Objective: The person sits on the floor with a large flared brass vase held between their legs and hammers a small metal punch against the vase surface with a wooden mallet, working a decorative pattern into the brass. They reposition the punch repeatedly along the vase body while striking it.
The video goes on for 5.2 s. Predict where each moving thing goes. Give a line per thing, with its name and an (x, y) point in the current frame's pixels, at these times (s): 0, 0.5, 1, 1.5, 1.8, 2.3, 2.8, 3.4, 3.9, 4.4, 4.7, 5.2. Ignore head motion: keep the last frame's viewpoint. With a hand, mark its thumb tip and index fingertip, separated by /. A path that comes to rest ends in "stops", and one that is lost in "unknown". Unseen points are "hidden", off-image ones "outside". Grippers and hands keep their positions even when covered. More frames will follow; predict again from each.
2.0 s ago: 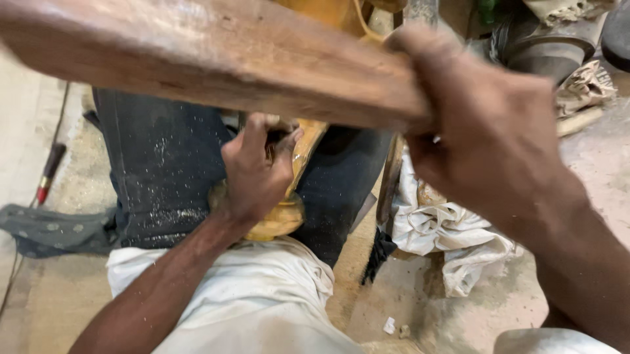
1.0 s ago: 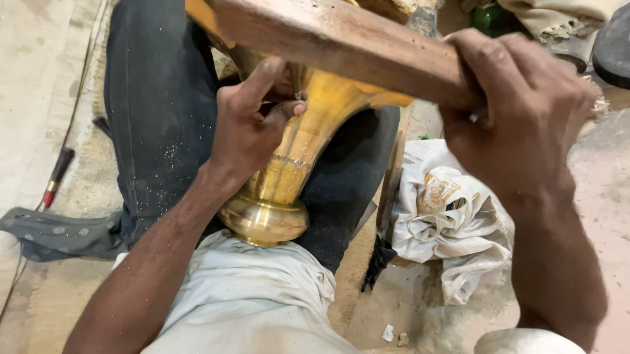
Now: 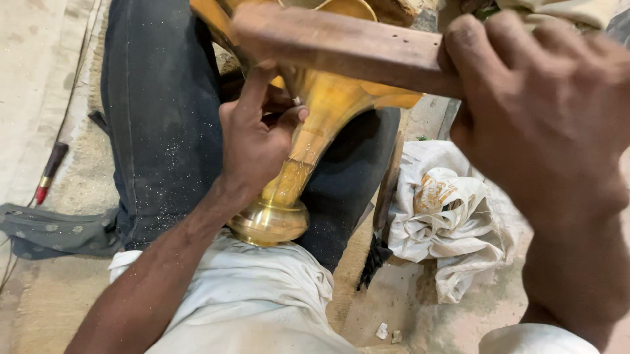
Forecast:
wooden stick mallet: (404, 59) (364, 66) (375, 72) (468, 100) (415, 118) (393, 183) (397, 181) (474, 124) (428, 100) (376, 81) (404, 73) (436, 86)
small metal punch: (291, 87) (299, 96) (307, 105) (322, 88) (341, 103) (364, 148) (366, 141) (344, 100) (292, 109) (309, 105) (319, 93) (323, 93)
left hand: (305, 103)/(288, 61) (301, 111)/(279, 95) (310, 114)/(304, 95) (317, 104)/(328, 71) (316, 111)/(351, 84) (328, 131)/(381, 138) (329, 128)/(379, 133) (315, 106)/(354, 90) (306, 117)/(282, 80) (315, 119)/(310, 84) (319, 119)/(322, 77) (314, 116)/(328, 76)
right hand: (464, 69)/(468, 30) (455, 73)/(454, 50) (468, 98)/(463, 77) (453, 128)/(483, 100) (430, 154)/(445, 134) (374, 200)/(389, 196) (372, 196)/(404, 192) (431, 160)/(457, 148) (492, 121)/(496, 107) (446, 100)/(451, 89) (445, 110)/(438, 89) (428, 118)/(443, 95)

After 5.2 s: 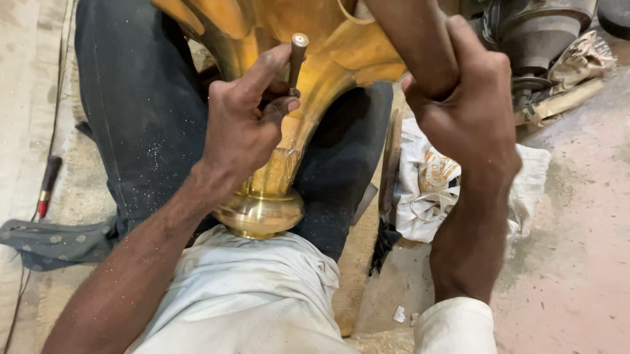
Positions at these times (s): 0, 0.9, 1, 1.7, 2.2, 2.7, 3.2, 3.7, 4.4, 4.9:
wooden stick mallet: (418, 39) (388, 45) (369, 65) (358, 71) (369, 52) (413, 33) outside outside outside (321, 31)
small metal punch: (296, 64) (294, 77) (292, 88) (288, 97) (292, 95) (254, 59) (254, 72) (232, 71) (223, 82) (230, 89)
left hand: (292, 92)/(297, 43) (299, 103)/(294, 57) (299, 103)/(293, 63) (297, 112)/(286, 77) (299, 114)/(290, 75) (269, 100)/(259, 44) (261, 105)/(255, 51) (258, 99)/(230, 54) (254, 107)/(224, 69) (255, 107)/(222, 70)
right hand: (414, 78)/(426, 49) (434, 82)/(429, 62) (446, 85)/(434, 55) (430, 80)/(419, 53) (419, 97)/(417, 56) (399, 94)/(434, 61) (417, 48)/(421, 9) (389, 18)/outside (384, 47)/outside (395, 32)/outside

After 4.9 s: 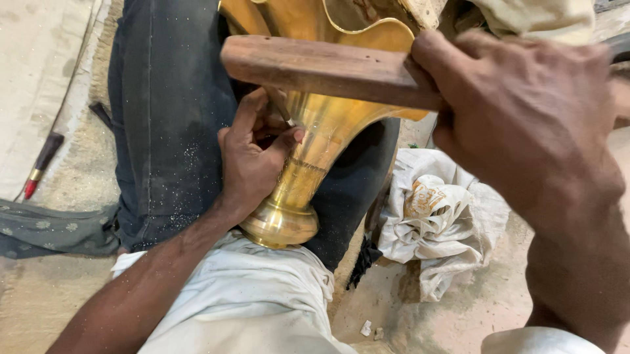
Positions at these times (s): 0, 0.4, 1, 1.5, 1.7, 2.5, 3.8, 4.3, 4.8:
wooden stick mallet: (384, 79) (387, 85) (374, 63) (382, 104) (378, 89) (381, 92) (471, 143) (391, 150) (395, 150)
small metal punch: (282, 108) (285, 111) (292, 112) (295, 121) (294, 115) (299, 122) (360, 132) (358, 146) (364, 145)
left hand: (299, 128)/(280, 90) (299, 129)/(277, 84) (305, 139)/(294, 95) (299, 138)/(295, 99) (304, 141)/(297, 103) (303, 145)/(296, 106) (328, 140)/(374, 118) (330, 149)/(367, 136) (329, 153)/(368, 137)
right hand: (450, 96)/(446, 59) (444, 103)/(439, 82) (426, 108)/(443, 83) (444, 120)/(443, 105) (438, 120)/(445, 101) (430, 113)/(435, 95) (413, 168)/(440, 151) (390, 192)/(408, 172) (396, 181)/(413, 165)

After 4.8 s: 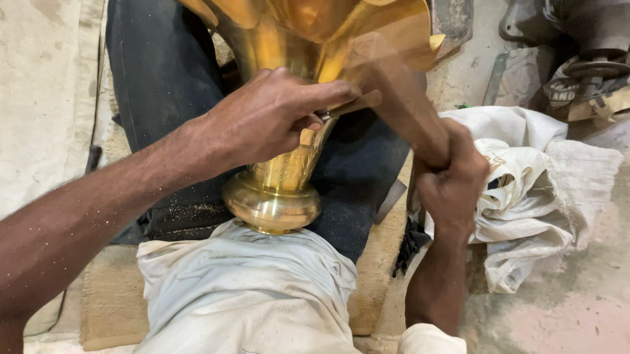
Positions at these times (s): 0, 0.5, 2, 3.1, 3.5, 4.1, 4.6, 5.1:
wooden stick mallet: (408, 108) (422, 113) (456, 78) (420, 34) outside outside (357, 43) (411, 53)
small metal punch: (352, 106) (353, 112) (335, 109) (277, 58) (258, 52) (259, 65) (266, 85) (323, 74)
left hand: (315, 123)/(353, 96) (313, 122)/(358, 101) (304, 122)/(342, 91) (297, 89)/(285, 10) (286, 68)/outside (282, 91)/(248, 32) (284, 98)/(258, 38) (308, 90)/(339, 37)
right hand: (417, 146)/(434, 123) (412, 152)/(436, 137) (412, 145)/(434, 129) (445, 93)/(465, 45) (453, 4)/outside (445, 24)/outside (441, 56)/(422, 9) (424, 86)/(470, 70)

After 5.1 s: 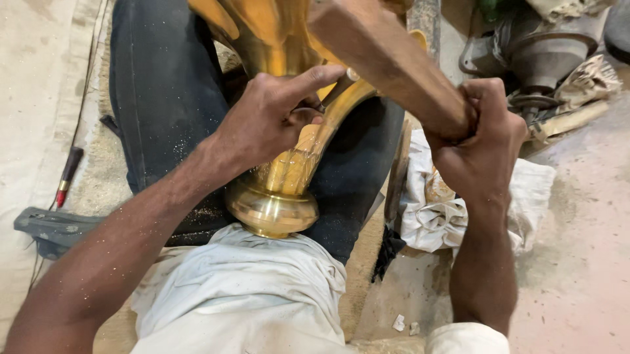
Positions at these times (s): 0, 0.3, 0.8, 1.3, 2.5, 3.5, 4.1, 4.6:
wooden stick mallet: (408, 79) (456, 83) (462, 108) (455, 103) (406, 40) (382, 29) (378, 66) (457, 68)
small metal punch: (337, 90) (348, 96) (355, 108) (351, 115) (291, 68) (270, 78) (281, 89) (328, 83)
left hand: (319, 104)/(356, 60) (312, 106)/(360, 79) (322, 120)/(364, 92) (317, 121)/(367, 97) (297, 83)/(303, 19) (293, 103)/(266, 52) (292, 103)/(286, 57) (311, 97)/(341, 52)
right hand: (418, 106)/(457, 96) (420, 123)/(440, 111) (406, 148)/(425, 134) (403, 157)/(424, 139) (460, 32)/(454, 21) (456, 56)/(442, 11) (439, 87)/(436, 50) (429, 113)/(444, 99)

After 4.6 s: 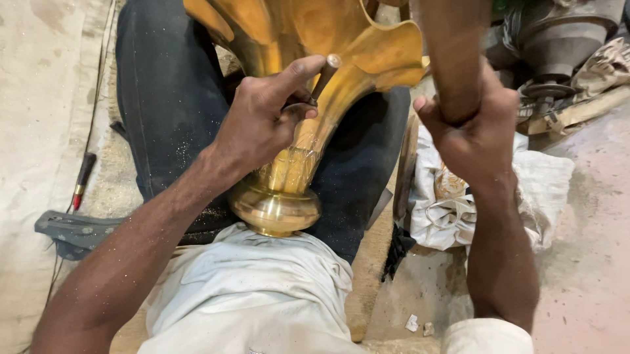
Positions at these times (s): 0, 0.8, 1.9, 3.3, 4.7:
wooden stick mallet: (456, 59) (403, 104) (443, 81) (403, 86) (467, 75)
small metal punch: (323, 81) (344, 105) (317, 61) (327, 86) (324, 80)
left hand: (308, 95)/(334, 48) (310, 112)/(353, 83) (316, 90)/(326, 36) (309, 98)/(343, 59) (305, 88)/(340, 56)
right hand: (428, 106)/(444, 92) (421, 142)/(427, 133) (415, 137)/(449, 119) (435, 143)/(452, 107) (430, 125)/(462, 96)

